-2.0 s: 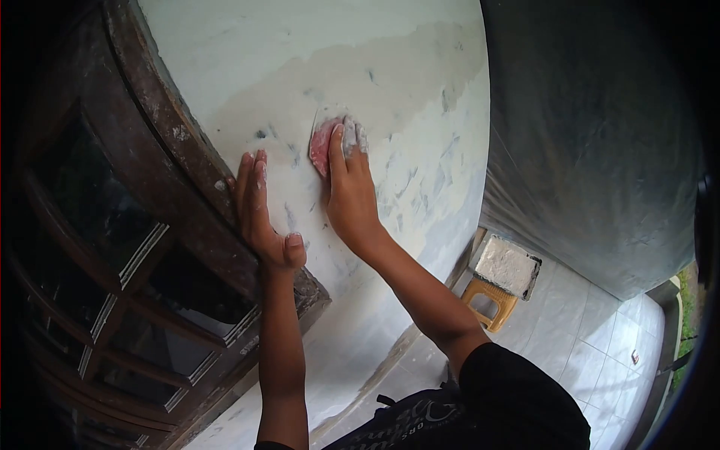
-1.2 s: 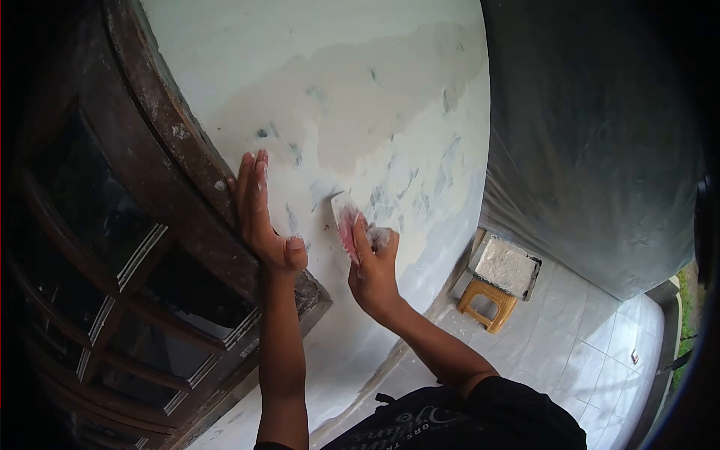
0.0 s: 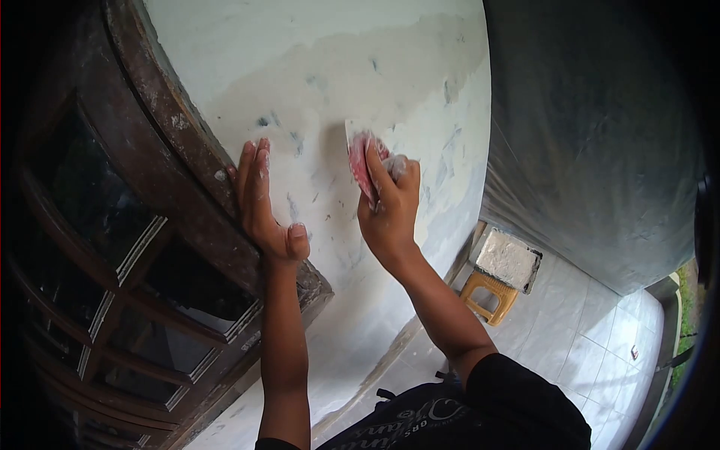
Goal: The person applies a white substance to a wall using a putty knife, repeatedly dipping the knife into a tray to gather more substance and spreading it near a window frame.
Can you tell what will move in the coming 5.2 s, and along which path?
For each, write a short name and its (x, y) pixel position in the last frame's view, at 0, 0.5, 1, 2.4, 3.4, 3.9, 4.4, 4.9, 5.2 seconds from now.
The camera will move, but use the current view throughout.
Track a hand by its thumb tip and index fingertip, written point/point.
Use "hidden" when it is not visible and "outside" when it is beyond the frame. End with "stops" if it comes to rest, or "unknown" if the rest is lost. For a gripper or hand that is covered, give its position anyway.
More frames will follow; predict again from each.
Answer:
red putty knife: (363, 159) (362, 179) (359, 203) (327, 173) (352, 181) (336, 184) (324, 176) (327, 170) (352, 181)
right hand: (370, 193)/(365, 145) (370, 208)/(363, 164) (362, 227)/(357, 186) (338, 206)/(328, 158) (359, 210)/(351, 165) (342, 216)/(336, 170) (337, 208)/(327, 161) (338, 206)/(328, 160) (359, 216)/(350, 171)

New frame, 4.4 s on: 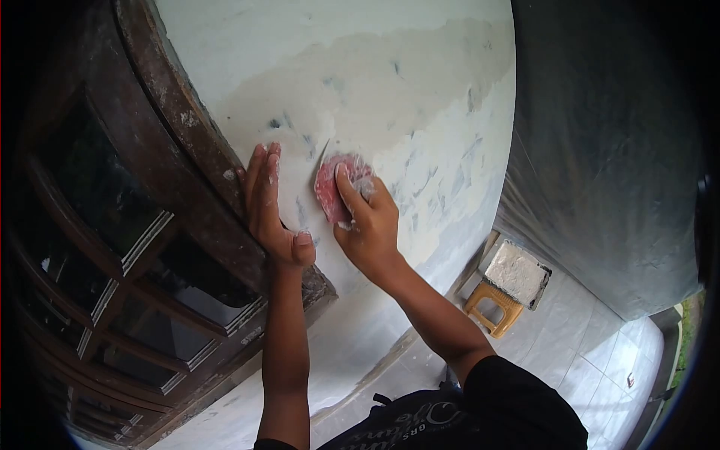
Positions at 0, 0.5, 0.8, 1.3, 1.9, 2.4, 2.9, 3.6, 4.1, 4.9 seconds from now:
red putty knife: (336, 181) (340, 175) (364, 190) (368, 183) (376, 148) (375, 165) (374, 168) (390, 184) (317, 133) (317, 223)
right hand: (347, 214)/(340, 167) (349, 212)/(341, 166) (369, 225)/(362, 180) (368, 221)/(368, 172) (375, 184)/(377, 140) (373, 201)/(373, 154) (374, 208)/(374, 159) (391, 212)/(397, 190) (331, 174)/(328, 135) (321, 266)/(319, 230)

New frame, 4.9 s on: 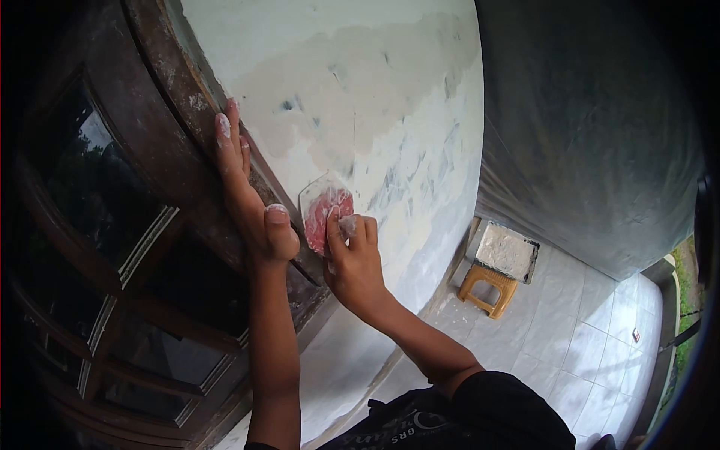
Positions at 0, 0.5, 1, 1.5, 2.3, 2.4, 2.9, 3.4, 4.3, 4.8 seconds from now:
red putty knife: (326, 210) (405, 194) (410, 160) (353, 177) (354, 198) (350, 143) (349, 141) (351, 139) (358, 219) (361, 209)
left hand: (273, 205)/(213, 115) (294, 202)/(230, 119) (320, 189)/(250, 118) unknown
right hand: (333, 254)/(331, 215) (415, 224)/(413, 204) (413, 191)/(418, 163) (360, 224)/(350, 179) (362, 238)/(348, 196) (359, 201)/(348, 151) (357, 201)/(346, 148) (357, 196)/(346, 141) (368, 250)/(353, 208) (371, 234)/(359, 189)

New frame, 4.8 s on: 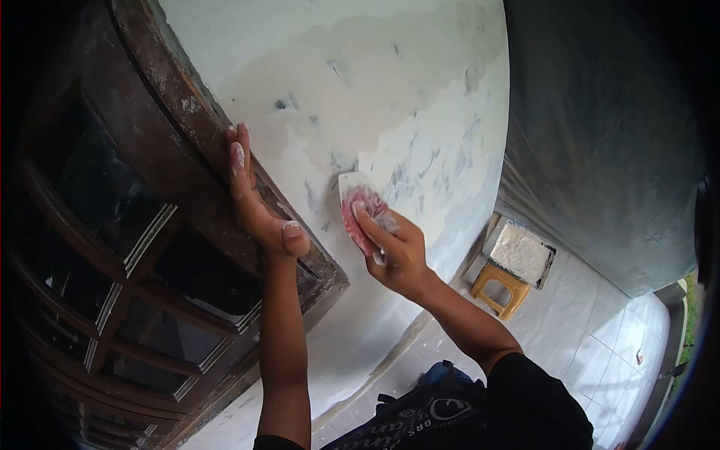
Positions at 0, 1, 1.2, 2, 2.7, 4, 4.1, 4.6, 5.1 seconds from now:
red putty knife: (360, 209) (345, 193) (349, 120) (335, 195) (360, 163) (354, 160) (357, 206) (339, 193) (339, 170)
right hand: (370, 234)/(356, 191) (358, 222)/(337, 178) (356, 175)/(343, 117) (350, 228)/(328, 179) (367, 206)/(355, 157) (365, 201)/(352, 153) (364, 236)/(350, 194) (353, 224)/(333, 180) (350, 207)/(333, 162)

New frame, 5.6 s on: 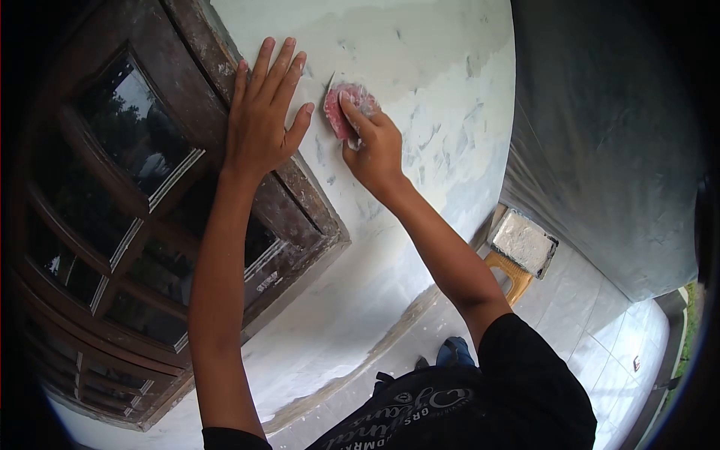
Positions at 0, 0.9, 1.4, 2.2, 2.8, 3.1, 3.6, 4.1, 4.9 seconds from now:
red putty knife: (347, 108) (350, 138) (350, 139) (359, 165) (362, 163) (377, 89) (369, 96) (368, 105) (345, 155)
right hand: (351, 151)/(344, 103) (357, 174)/(344, 128) (358, 176)/(342, 133) (366, 184)/(352, 148) (367, 181)/(357, 144) (378, 118)/(375, 80) (368, 135)/(365, 91) (369, 139)/(361, 98) (350, 178)/(338, 137)

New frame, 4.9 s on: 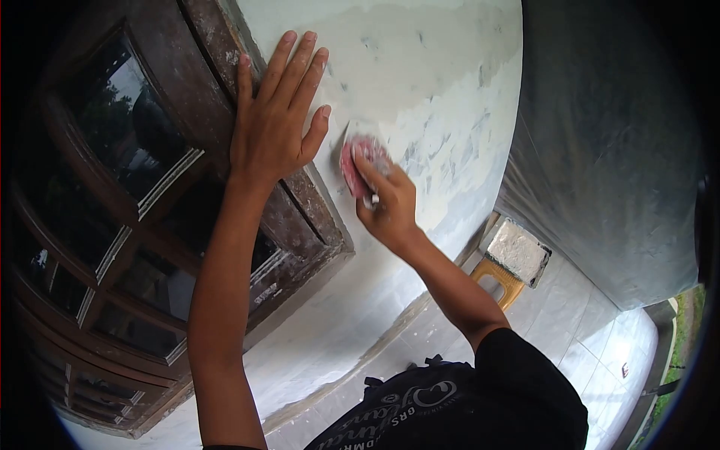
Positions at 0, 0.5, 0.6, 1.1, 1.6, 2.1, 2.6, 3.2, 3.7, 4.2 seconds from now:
red putty knife: (360, 163) (360, 134) (357, 173) (356, 175) (356, 179) (364, 160) (373, 150) (365, 176) stops
right hand: (362, 189)/(355, 144) (361, 166)/(354, 121) (360, 198)/(351, 157) (360, 197)/(349, 156) (366, 197)/(352, 158) (369, 184)/(359, 145) (372, 175)/(368, 131) (368, 199)/(358, 156) (366, 202)/(355, 159) (371, 196)/(360, 156)

